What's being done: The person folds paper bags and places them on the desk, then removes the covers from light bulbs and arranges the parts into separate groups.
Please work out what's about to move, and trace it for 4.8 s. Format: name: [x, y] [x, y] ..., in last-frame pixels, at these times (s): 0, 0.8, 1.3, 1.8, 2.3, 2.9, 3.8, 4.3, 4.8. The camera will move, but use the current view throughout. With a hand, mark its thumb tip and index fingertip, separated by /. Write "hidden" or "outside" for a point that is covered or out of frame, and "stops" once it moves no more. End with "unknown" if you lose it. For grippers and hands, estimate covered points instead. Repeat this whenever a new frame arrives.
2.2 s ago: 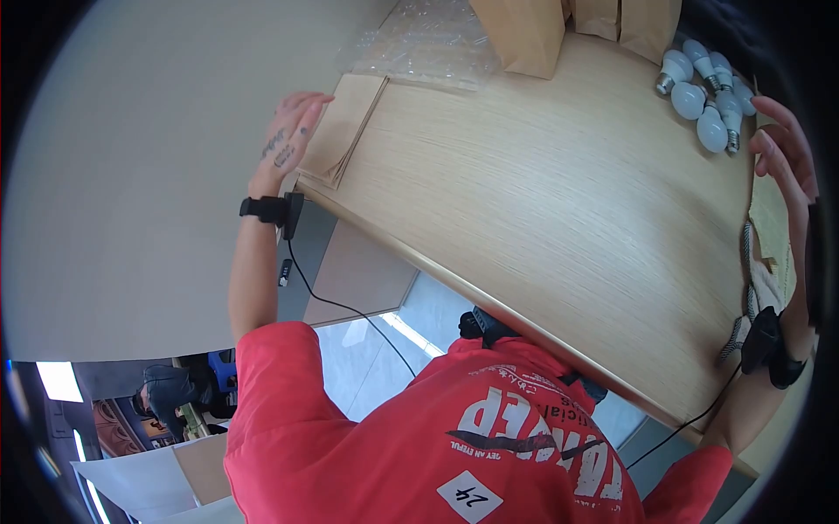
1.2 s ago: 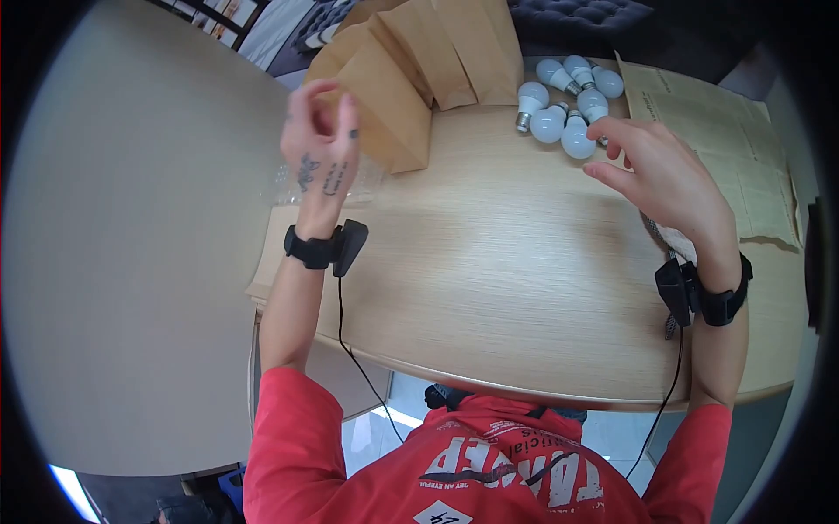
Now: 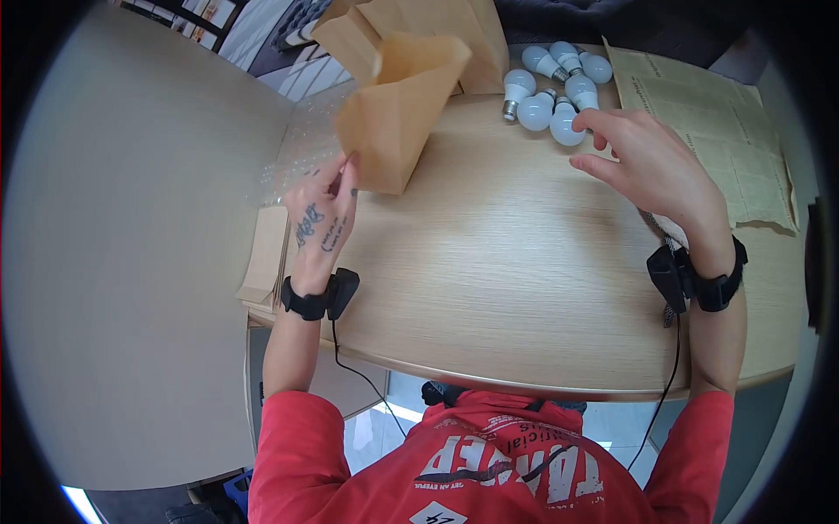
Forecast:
brown paper bag: [397, 115] [482, 165] [479, 166] [489, 157] [479, 118] [457, 100] [459, 63] [496, 45] [516, 35]
left hand: [355, 157]/[347, 152] [437, 186]/[431, 163] [405, 142]/[386, 157] [410, 129]/[393, 149] [396, 68]/[374, 81] [373, 56]/[354, 71] [339, 87]/[356, 94] [436, 74]/[461, 92] [410, 76]/[390, 57]
right hand: [584, 157]/[587, 131] [580, 163]/[576, 139] [582, 163]/[589, 158] [597, 163]/[600, 169] [596, 166]/[602, 172] [592, 171]/[600, 169] [537, 186]/[532, 169] [511, 152]/[521, 89] [572, 98]/[546, 72]

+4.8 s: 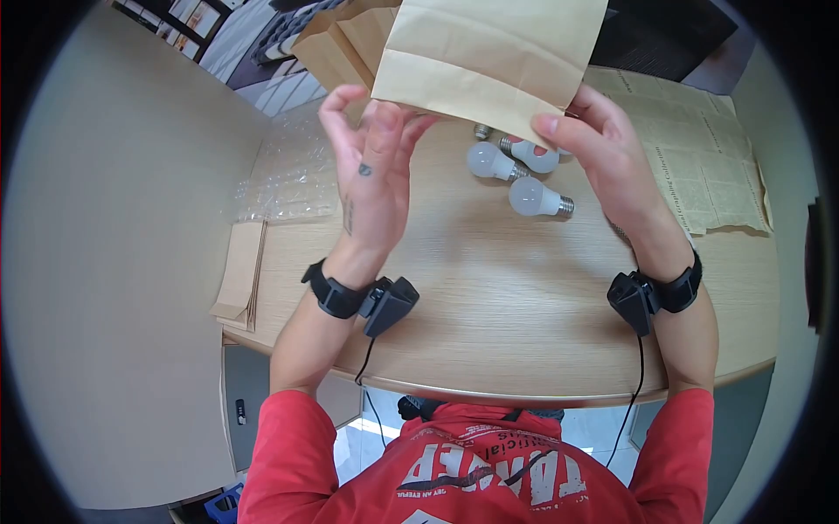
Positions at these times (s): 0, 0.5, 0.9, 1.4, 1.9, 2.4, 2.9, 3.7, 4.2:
brown paper bag: [488, 59] [467, 61] [476, 59] [463, 66] [453, 79] [439, 94] [252, 195] [218, 274] [225, 282]
left hand: [384, 100]/[367, 79] [435, 108]/[421, 80] [417, 106]/[422, 80] [448, 124]/[398, 73] [472, 141]/[467, 126] [454, 152]/[441, 129] [264, 198]/[269, 182] [214, 295]/[205, 276] [223, 304]/[225, 287]
right hand: [539, 120]/[516, 94] [531, 108]/[526, 71] [547, 99]/[545, 79] [548, 83]/[537, 59] [514, 121]/[500, 111] [497, 121]/[489, 133] [490, 168]/[482, 157] [484, 177]/[479, 158] [485, 177]/[487, 156]

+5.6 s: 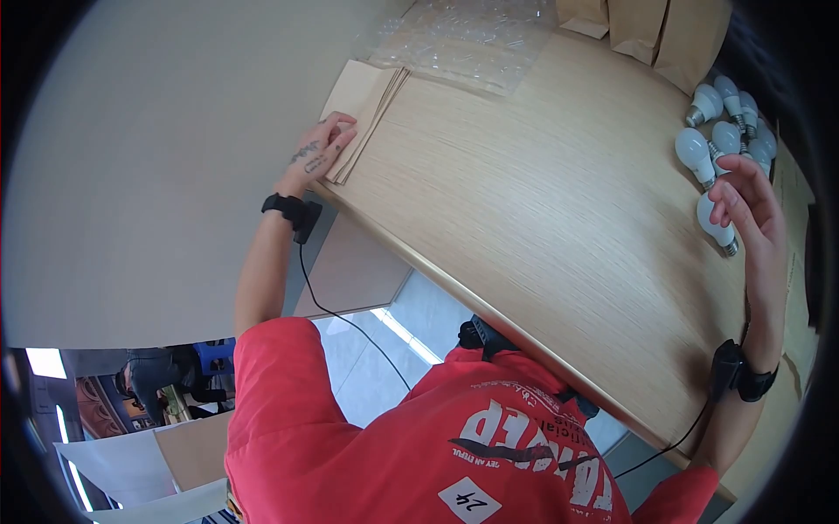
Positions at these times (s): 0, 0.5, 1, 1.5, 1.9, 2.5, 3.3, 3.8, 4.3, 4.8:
brown paper bag: [357, 111] [398, 108] stops
brown paper bag: [691, 42] [691, 42] [691, 42] [691, 42] [691, 42] [709, 31] [742, 61] [712, 137] [670, 133] [711, 80]
left hand: [347, 133]/[354, 119] [367, 138]/[374, 106] [362, 128]/[364, 92] [619, 60]/[620, 43] [683, 71]/[687, 48] [671, 53]/[675, 30] [685, 24]/outside [646, 157]/[681, 137] [613, 88]/[587, 110] [684, 10]/[651, 21]
right hand: [722, 186]/[715, 163] [722, 182]/[716, 163] [781, 184]/[775, 163] [711, 250]/[711, 237] [707, 240]/[716, 237] [704, 236]/[714, 230] [712, 228]/[721, 227] [714, 224]/[721, 213] stops

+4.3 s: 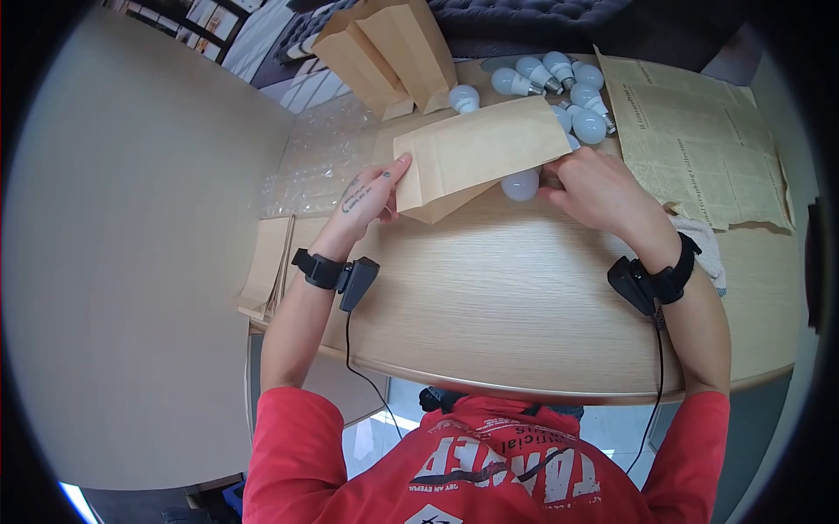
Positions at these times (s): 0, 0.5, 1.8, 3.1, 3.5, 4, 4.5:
brown paper bag: [478, 155] [466, 91] [449, 75] [463, 76] [460, 78] [468, 86] [471, 95]
left hand: [410, 157]/[406, 185] [402, 63]/[394, 91] [417, 125]/[435, 126] [436, 122]/[433, 106] [441, 121]/[426, 99] [464, 138]/[420, 104] [489, 162]/[475, 134]
right hand: [552, 190]/[559, 179] [551, 189]/[564, 179] [500, 148]/[512, 108] [537, 112]/[524, 95] [536, 119]/[524, 99] [518, 129]/[533, 74] [510, 145]/[501, 141]

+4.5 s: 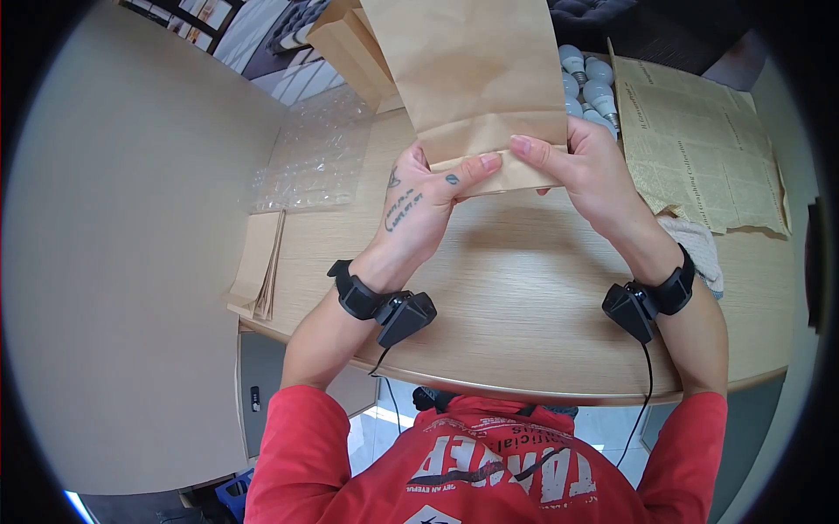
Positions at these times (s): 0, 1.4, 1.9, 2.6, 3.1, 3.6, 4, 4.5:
brown paper bag: [475, 89] [481, 88] [234, 200] [250, 261] stops
brown paper bag: [409, 68] [409, 68] [409, 68] [409, 68] [409, 68] [409, 68] [409, 68] [415, 37]
left hand: [494, 159]/[478, 130] [474, 150]/[480, 144] [204, 241]/[197, 228] [220, 289]/[211, 284] [230, 288]/[223, 289] [207, 251]/[205, 259] [379, 102]/[364, 99] [405, 66]/[408, 80]
right hand: [516, 142]/[505, 138] [527, 113]/[510, 124] [524, 128]/[512, 152] [520, 133]/[507, 152] [520, 135]/[507, 152] [514, 140]/[505, 158] stops

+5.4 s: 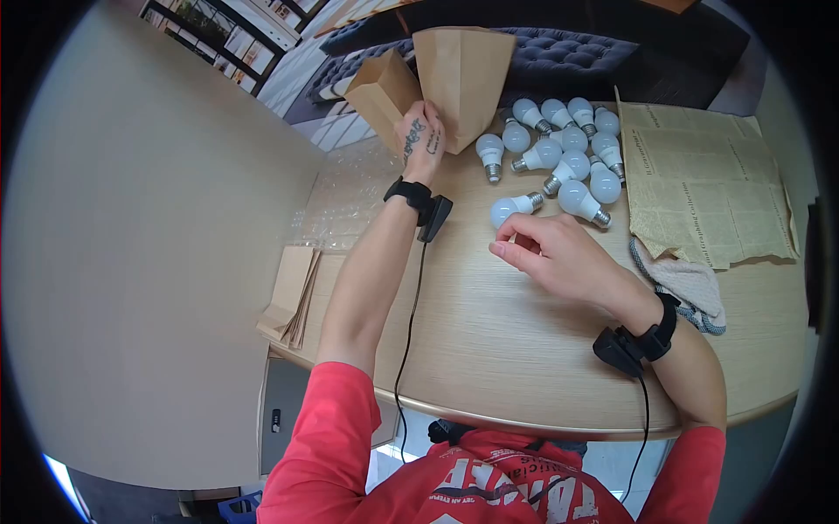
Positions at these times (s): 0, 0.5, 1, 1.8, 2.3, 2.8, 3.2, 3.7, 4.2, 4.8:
brown paper bag: [463, 86] [461, 86] [501, 129] [516, 180] [481, 154] [473, 147] [444, 133] [428, 115] [482, 131] [487, 137]
left hand: [427, 103]/[432, 113] [402, 87]/[398, 89] [446, 121]/[436, 119] [431, 183]/[429, 179] [405, 125]/[403, 119] [395, 115]/[397, 105] [352, 116]/[353, 108] [364, 153]/[368, 136] [425, 164]/[442, 157] [447, 171]/[453, 160]
right hand: [498, 249]/[506, 248] [503, 256]/[513, 253] [514, 253]/[522, 249] [518, 254]/[528, 248] [525, 250]/[533, 242] [526, 249]/[536, 243] [527, 249]/[538, 240] [509, 233]/[518, 194] [515, 213]/[528, 168] [529, 200]/[531, 186]

